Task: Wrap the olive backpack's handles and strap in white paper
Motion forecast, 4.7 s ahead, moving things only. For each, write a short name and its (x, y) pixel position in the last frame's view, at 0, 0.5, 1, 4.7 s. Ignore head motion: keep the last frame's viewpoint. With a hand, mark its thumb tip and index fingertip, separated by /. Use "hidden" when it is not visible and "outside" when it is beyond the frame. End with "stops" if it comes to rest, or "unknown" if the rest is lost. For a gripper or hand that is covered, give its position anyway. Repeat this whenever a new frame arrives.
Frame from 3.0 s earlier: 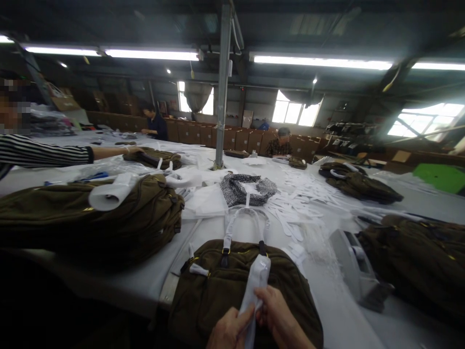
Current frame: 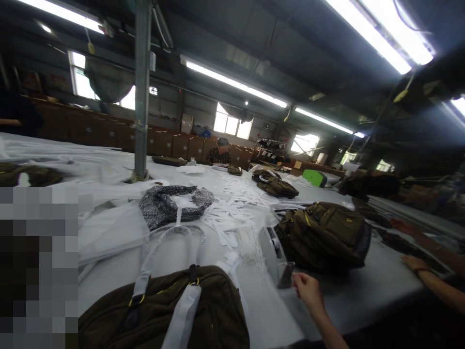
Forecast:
olive backpack: (161, 315) (161, 315) (161, 315) outside
right hand: (293, 273)/(291, 280) (258, 314)/(259, 326) outside unknown

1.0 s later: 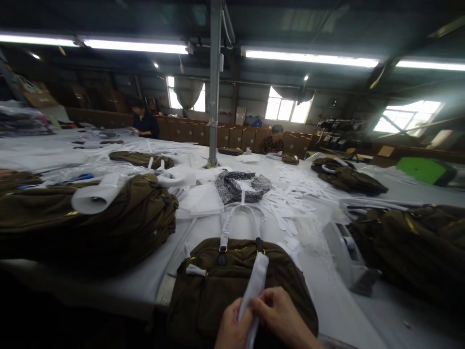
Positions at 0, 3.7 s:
olive backpack: (236, 289) (125, 152)
left hand: (254, 302)/(254, 313) (29, 127)/(26, 115)

